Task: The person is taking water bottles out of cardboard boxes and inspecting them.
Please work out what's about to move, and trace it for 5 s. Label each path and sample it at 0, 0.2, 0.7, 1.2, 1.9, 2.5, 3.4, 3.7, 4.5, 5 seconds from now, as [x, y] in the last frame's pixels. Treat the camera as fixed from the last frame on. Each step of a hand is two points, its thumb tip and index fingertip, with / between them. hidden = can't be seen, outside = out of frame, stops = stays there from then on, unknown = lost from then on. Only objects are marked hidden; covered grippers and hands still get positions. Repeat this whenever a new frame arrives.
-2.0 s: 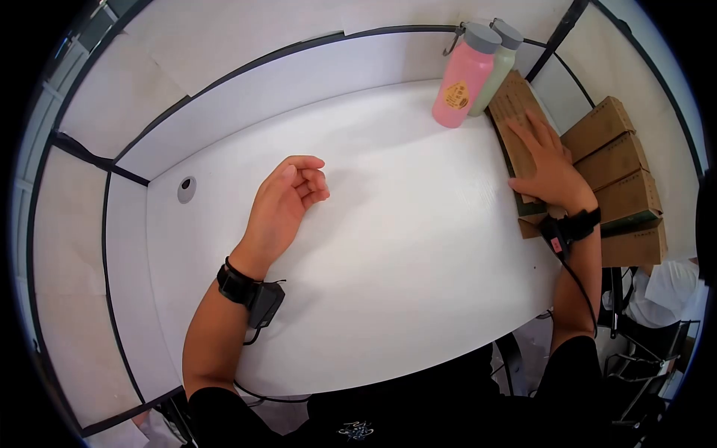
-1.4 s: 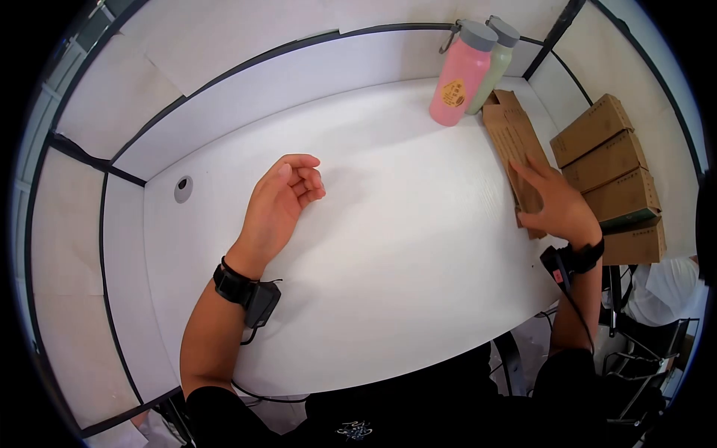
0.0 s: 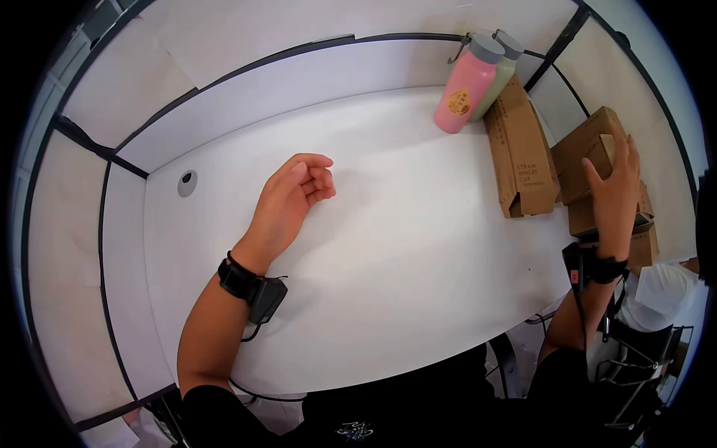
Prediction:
brown and green cardboard bottle box: [588, 172] [583, 173] [604, 176] [357, 205] [335, 164] [340, 164] [339, 167] [339, 168] [340, 170] [345, 175]
left hand: [301, 159]/[329, 162] [300, 160]/[329, 162] [294, 155]/[322, 159] [274, 148]/[303, 139] [331, 187]/[311, 135] [332, 188]/[309, 136] [320, 193]/[312, 136] [320, 195]/[312, 138] [324, 193]/[312, 139] [327, 197]/[319, 146]
right hand: [593, 155]/[610, 128] [593, 160]/[613, 116] [611, 189]/[655, 160] [476, 226]/[510, 141] [378, 156]/[379, 133] [402, 146]/[382, 123] [402, 155]/[387, 130] [402, 157]/[389, 132] [402, 148]/[398, 136] [388, 158]/[411, 153]

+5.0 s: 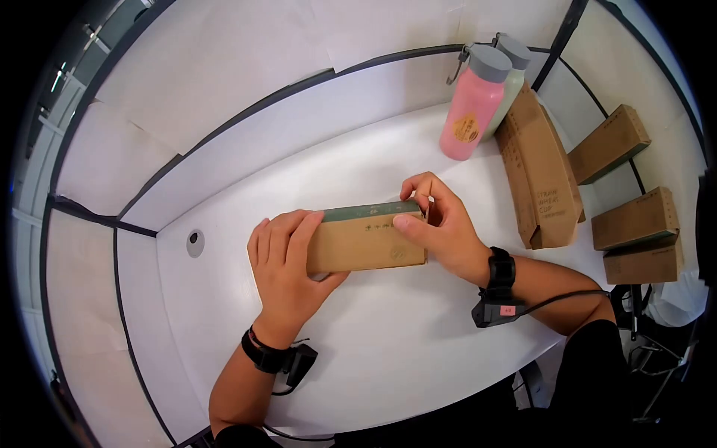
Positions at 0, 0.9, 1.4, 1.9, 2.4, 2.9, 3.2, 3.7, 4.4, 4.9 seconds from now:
brown and green cardboard bottle box: [353, 237] [353, 237] [345, 230] [338, 229] [342, 231] [338, 229] [337, 230] [334, 222] [345, 234] [346, 234]
left hand: [338, 257]/[319, 213] [338, 257]/[316, 210] [330, 251]/[316, 207] [323, 249]/[311, 203] [329, 250]/[309, 206] [328, 249]/[308, 206] [328, 250]/[305, 205] [325, 247]/[299, 202] [330, 253]/[306, 206] [332, 252]/[303, 203]
right hand: [397, 217]/[423, 204] [396, 222]/[424, 210] [391, 236]/[421, 222] [392, 253]/[418, 246] [413, 237]/[419, 236] [423, 228]/[409, 231] [435, 217]/[415, 216] [441, 184]/[420, 185] [425, 204]/[400, 179] [411, 245]/[395, 184]

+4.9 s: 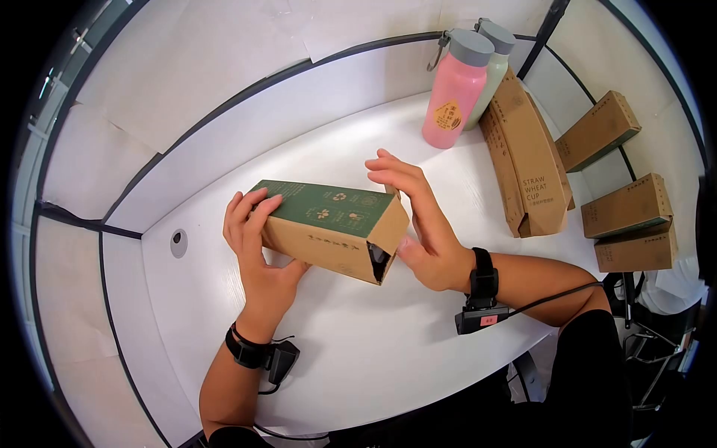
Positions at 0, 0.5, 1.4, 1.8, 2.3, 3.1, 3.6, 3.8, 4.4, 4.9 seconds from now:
brown and green cardboard bottle box: [325, 226] [317, 227] [316, 226] [318, 228] [316, 232] [307, 212] [307, 213] [307, 207] [297, 201] [302, 205]
blue water bottle with grey cap: hidden [358, 255] [353, 245] [364, 240] [369, 245] [371, 216] [377, 215] [376, 211] [371, 198] [380, 200]
left hand: [313, 246]/[280, 196] [307, 243]/[266, 193] [311, 242]/[263, 190] [313, 247]/[272, 193] [313, 248]/[275, 194] [299, 237]/[270, 191] [304, 238]/[269, 190] [301, 235]/[266, 189] [290, 231]/[254, 189] [296, 236]/[263, 191]
right hand: [392, 236]/[373, 173] [393, 269]/[378, 170] [366, 273]/[373, 212] [368, 288]/[392, 176] [371, 290]/[371, 181] [367, 245]/[361, 190] [380, 242]/[376, 187] [390, 234]/[396, 177] [412, 203]/[408, 159] [368, 236]/[368, 163]

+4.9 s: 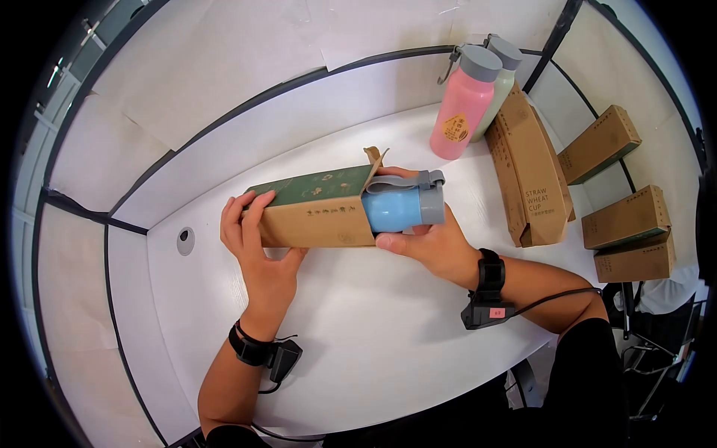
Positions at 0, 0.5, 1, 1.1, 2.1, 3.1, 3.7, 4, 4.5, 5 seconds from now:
brown and green cardboard bottle box: [311, 208] [319, 207] [310, 205] [311, 205] [271, 181] [264, 197] [307, 213] [303, 213] [307, 187] [295, 171]
blue water bottle with grey cap: [388, 206] [406, 188] [396, 181] [398, 180] [408, 167] [342, 183] [429, 118] stops
left hand: [304, 238]/[275, 192] [305, 238]/[278, 193] [299, 236]/[270, 192] [300, 237]/[271, 192] [262, 213]/[220, 186] [281, 243]/[278, 206] [341, 275]/[332, 232] [343, 265]/[335, 233] [332, 250]/[314, 210] [321, 238]/[291, 199]
right hand: [376, 240]/[377, 170] [421, 188]/[421, 164] [389, 213]/[382, 178] [391, 211]/[384, 177] [426, 196]/[419, 168] [379, 234]/[384, 196] [376, 256]/[387, 259] [375, 269]/[377, 271] [370, 275]/[358, 265] [372, 258]/[354, 236]

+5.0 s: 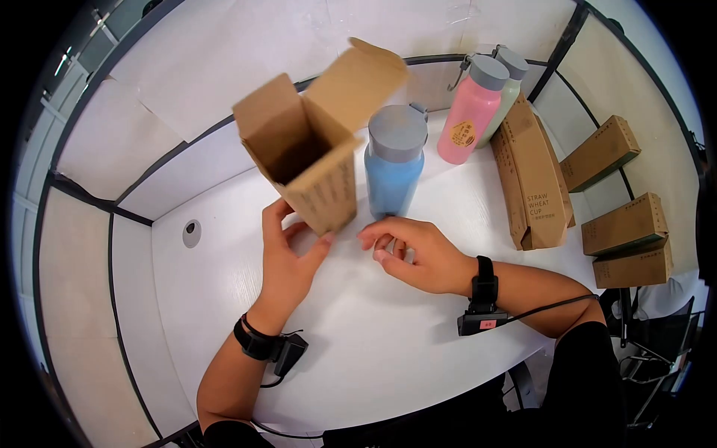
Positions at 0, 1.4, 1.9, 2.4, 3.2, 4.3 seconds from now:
brown and green cardboard bottle box: [307, 168] [261, 178] [268, 214] [287, 243] [298, 229] [294, 204]
left hand: [330, 235]/[302, 196] [300, 232]/[298, 195] [299, 252]/[324, 202] [345, 271]/[337, 218] [315, 254]/[333, 204] [246, 201]/[295, 188]
right hand: [379, 256]/[363, 234] [424, 188]/[412, 154] [389, 257]/[360, 218] [383, 258]/[374, 206] [387, 253]/[392, 218] [393, 235]/[384, 213]

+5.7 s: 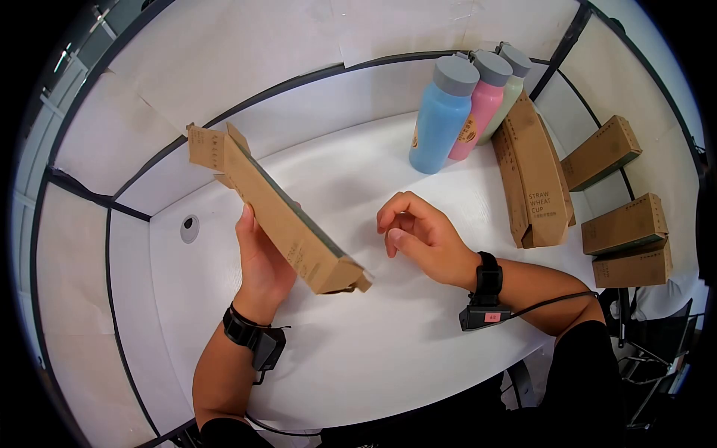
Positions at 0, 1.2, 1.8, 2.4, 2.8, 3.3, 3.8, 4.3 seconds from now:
brown and green cardboard bottle box: [286, 218] [333, 231] [322, 223] [315, 194] [315, 201] [312, 205] stops
left hand: [244, 199]/[285, 199] [291, 208]/[315, 201] [278, 207]/[300, 194] [248, 201]/[301, 189] [282, 216]/[315, 200] unknown
right hand: [394, 233]/[385, 224] [383, 252]/[381, 255] [378, 285]/[358, 256] [378, 253]/[377, 239] [379, 255]/[368, 215] [379, 254]/[368, 214] [387, 244]/[380, 235] [385, 242]/[379, 237]

